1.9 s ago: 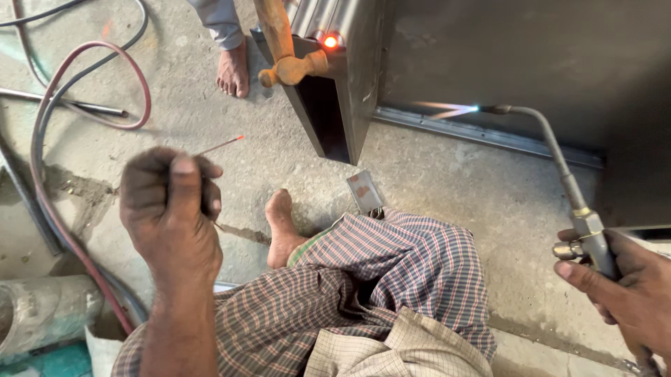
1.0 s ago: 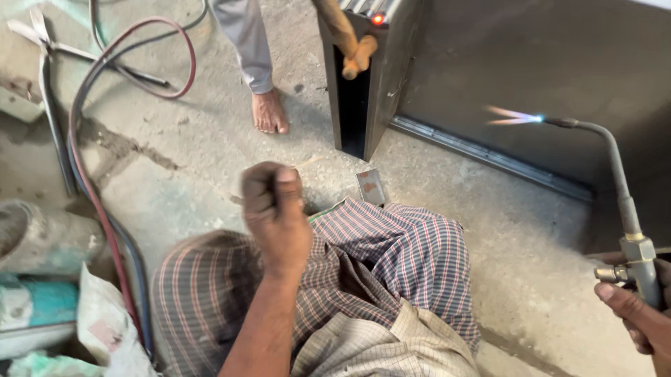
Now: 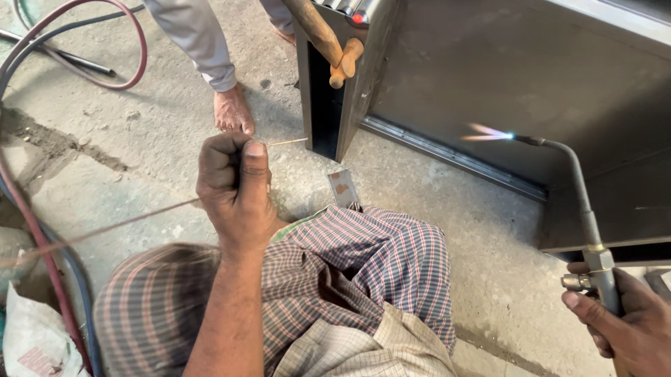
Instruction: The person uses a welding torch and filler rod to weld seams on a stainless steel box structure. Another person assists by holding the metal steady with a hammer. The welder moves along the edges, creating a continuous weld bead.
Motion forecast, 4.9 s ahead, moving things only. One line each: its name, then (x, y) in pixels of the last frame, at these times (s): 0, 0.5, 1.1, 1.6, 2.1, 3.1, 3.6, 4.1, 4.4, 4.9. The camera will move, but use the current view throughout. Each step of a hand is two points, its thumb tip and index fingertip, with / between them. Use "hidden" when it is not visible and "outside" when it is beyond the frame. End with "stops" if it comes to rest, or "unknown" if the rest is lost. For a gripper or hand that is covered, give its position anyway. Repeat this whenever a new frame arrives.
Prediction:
gas welding torch: (589, 225) (578, 221) (668, 253) (662, 236) (639, 235) (518, 199) (439, 146) stops
thin copper-colored filler rod: (189, 203) (238, 168) (399, 85) (407, 94) (399, 80) (404, 100) (391, 64) (419, 80) (427, 88) (439, 113)
left hand: (257, 147)/(252, 149) (289, 147)/(287, 151) (374, 123)/(367, 120) (372, 128)/(364, 125) (375, 124)/(367, 123) (371, 156)/(366, 153) (338, 97)/(336, 89) (356, 84)/(354, 76) (357, 85)/(357, 79) (363, 85)/(361, 79)
right hand: (569, 292)/(580, 277) (557, 284)/(572, 275) (621, 323)/(643, 305) (618, 310)/(638, 297) (601, 305)/(617, 296) (503, 257)/(521, 260) (429, 205)/(444, 201) (433, 199)/(443, 196) stops

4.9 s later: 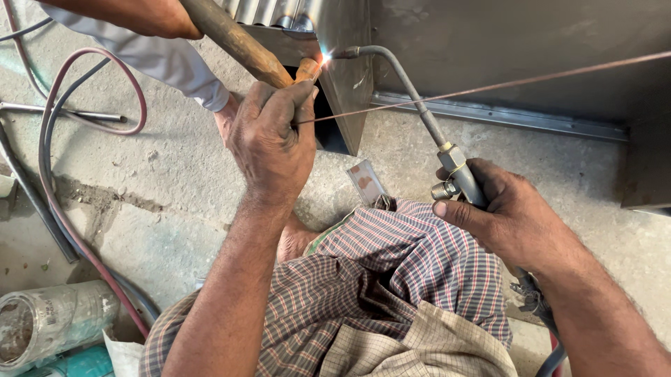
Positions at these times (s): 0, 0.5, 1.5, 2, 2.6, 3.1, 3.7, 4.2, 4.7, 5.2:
gas welding torch: (435, 130) (433, 131) (433, 134) (432, 135) (434, 137) (434, 137) (460, 142) (492, 161) (447, 157) (447, 158)
thin copper-colored filler rod: (419, 101) (425, 112) (423, 119) (425, 129) (425, 129) (426, 129) (427, 124) (166, 190) (121, 259) (135, 247)
left hand: (315, 90)/(308, 86) (316, 95)/(311, 89) (318, 98)/(314, 89) (321, 101)/(317, 94) (322, 100)/(318, 92) (321, 101)/(316, 94) (321, 101)/(314, 94) (127, 181)/(192, 158) (206, 172)/(210, 154) (217, 150)/(218, 133)
right hand: (432, 206)/(445, 189) (431, 206)/(444, 187) (434, 212)/(442, 191) (429, 211)/(442, 190) (432, 210)/(444, 188) (432, 213)/(445, 191) (456, 217)/(468, 203) (491, 239)/(502, 220) (451, 240)/(463, 213) (452, 241)/(462, 212)

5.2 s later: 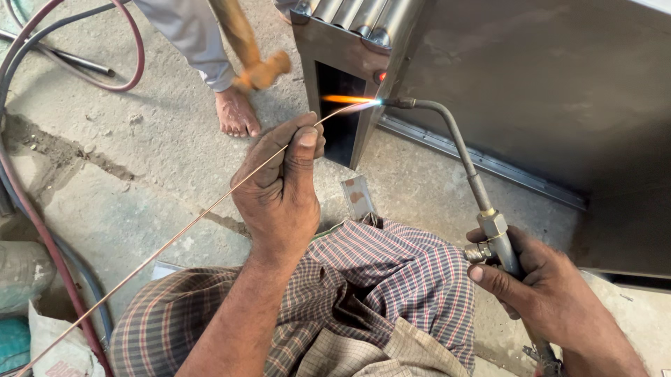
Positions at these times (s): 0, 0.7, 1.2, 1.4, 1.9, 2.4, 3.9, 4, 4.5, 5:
gas welding torch: (480, 194) (477, 194) (476, 193) (475, 193) (486, 186) (472, 174) stops
thin copper-colored filler rod: (204, 213) (207, 208) (207, 208) (209, 204) (208, 205) (229, 204) (237, 196) stops
left hand: (311, 136)/(314, 120) (312, 134)/(316, 120) (312, 135)/(317, 123) (312, 135)/(316, 121) (312, 133)/(316, 121) (317, 141)/(320, 129) (305, 153)/(309, 144) stops
right hand: (473, 271)/(481, 246) (472, 271)/(477, 243) (471, 270)/(478, 243) (470, 271)/(475, 241) (480, 261)/(486, 239) (459, 248)/(475, 236) (459, 246)/(467, 235) stops

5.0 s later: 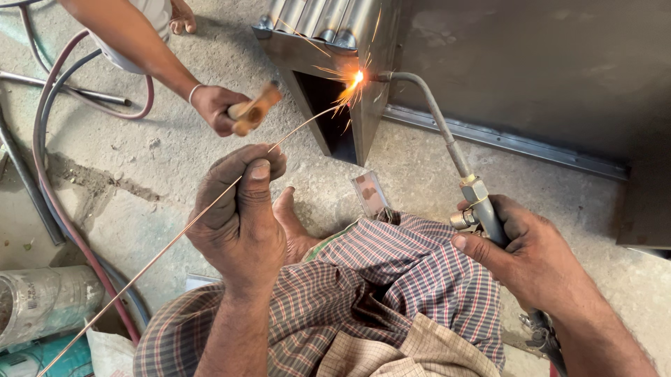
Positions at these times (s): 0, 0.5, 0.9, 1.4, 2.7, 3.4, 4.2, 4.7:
thin copper-colored filler rod: (197, 218) (198, 225) (196, 231) (200, 232) (203, 228) stops
left hand: (262, 166)/(264, 155) (270, 165)/(269, 153) (271, 165)/(272, 156) (275, 166)/(277, 157) (276, 165)/(278, 155) (273, 164)/(276, 155) (278, 162)/(280, 154) (280, 160)/(283, 153)

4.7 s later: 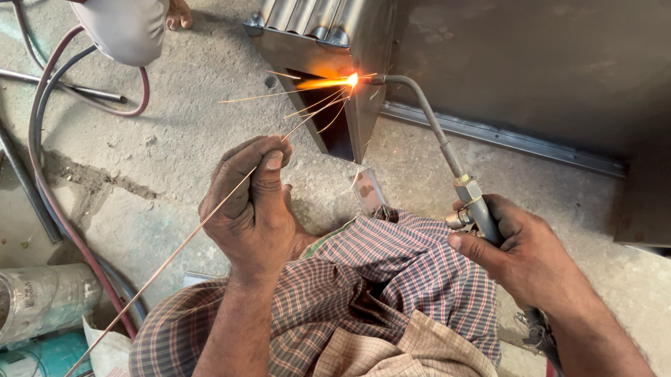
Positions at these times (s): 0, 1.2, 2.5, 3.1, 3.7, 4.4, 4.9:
gas welding torch: (453, 161) (453, 161) (453, 162) (469, 172) (465, 173) (456, 186) (458, 186)
thin copper-colored filler rod: (201, 225) (202, 227) (205, 230) (177, 249) (154, 239) (131, 153) (202, 174)
left hand: (274, 155)/(278, 148) (277, 153)/(279, 146) (282, 153)/(284, 144) (252, 172)/(253, 162) (230, 180)/(236, 167) (178, 123)/(186, 119) (222, 157)/(224, 146)
right hand: (446, 236)/(459, 220) (446, 237)/(460, 222) (446, 237)/(460, 222) (466, 254)/(473, 223) (469, 255)/(478, 231) (461, 259)/(469, 237) (460, 260)/(466, 235)

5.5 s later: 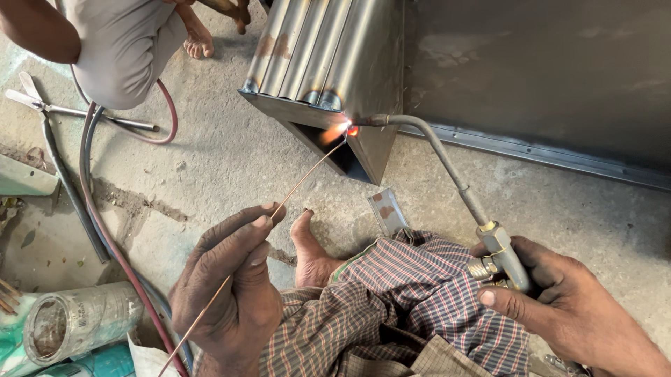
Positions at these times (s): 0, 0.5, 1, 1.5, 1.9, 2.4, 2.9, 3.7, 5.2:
gas welding torch: (476, 207) (472, 204) (472, 205) (470, 206) (493, 221) (469, 216) (467, 215) stops
thin copper-colored filler rod: (246, 254) (248, 251) (255, 247) (261, 250) (271, 241) (280, 243) (282, 238) (293, 242) (284, 236)
left hand: (265, 233)/(257, 226) (269, 231)/(261, 221) (273, 232)/(266, 221) (269, 233)/(266, 222) (263, 257)/(257, 245) (277, 244)/(274, 238) (281, 245)/(278, 234) (286, 254)/(283, 243) (286, 243)/(280, 233)
right hand: (485, 294)/(488, 259) (482, 293)/(482, 259) (481, 294)/(482, 258) (480, 298)/(485, 260) (501, 310)/(496, 267) (480, 302)/(477, 263) (474, 299)/(477, 266) (467, 295)/(471, 261) (472, 297)/(474, 265)

